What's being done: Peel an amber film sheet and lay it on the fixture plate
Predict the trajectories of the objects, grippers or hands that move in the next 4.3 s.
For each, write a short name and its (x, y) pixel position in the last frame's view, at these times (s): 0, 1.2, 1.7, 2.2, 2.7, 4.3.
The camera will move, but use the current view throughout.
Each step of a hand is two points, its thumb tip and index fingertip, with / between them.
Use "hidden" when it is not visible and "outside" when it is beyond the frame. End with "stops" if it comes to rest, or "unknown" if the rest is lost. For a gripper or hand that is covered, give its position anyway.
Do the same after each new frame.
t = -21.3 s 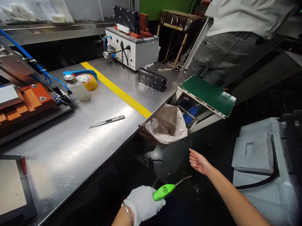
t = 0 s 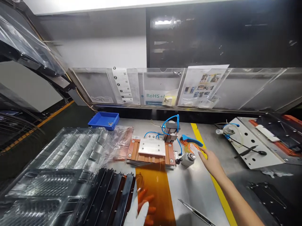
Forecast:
large amber film sheet: hidden outside (179, 221) (170, 224) (170, 214) (170, 214)
narrow amber film strip: hidden hidden (224, 206) (191, 196) (165, 188) (152, 149)

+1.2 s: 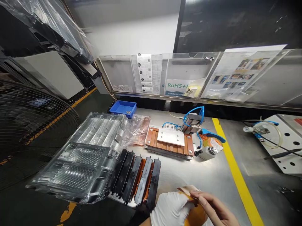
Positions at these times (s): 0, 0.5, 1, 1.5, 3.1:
large amber film sheet: (194, 214) (191, 204) (181, 205) (182, 198) (182, 198)
narrow amber film strip: hidden (254, 198) (216, 183) (187, 172) (171, 137)
left hand: (193, 206)/(201, 200) (186, 191)/(189, 193) (182, 183)/(180, 170) (183, 175)/(183, 179) (159, 133)/(157, 135)

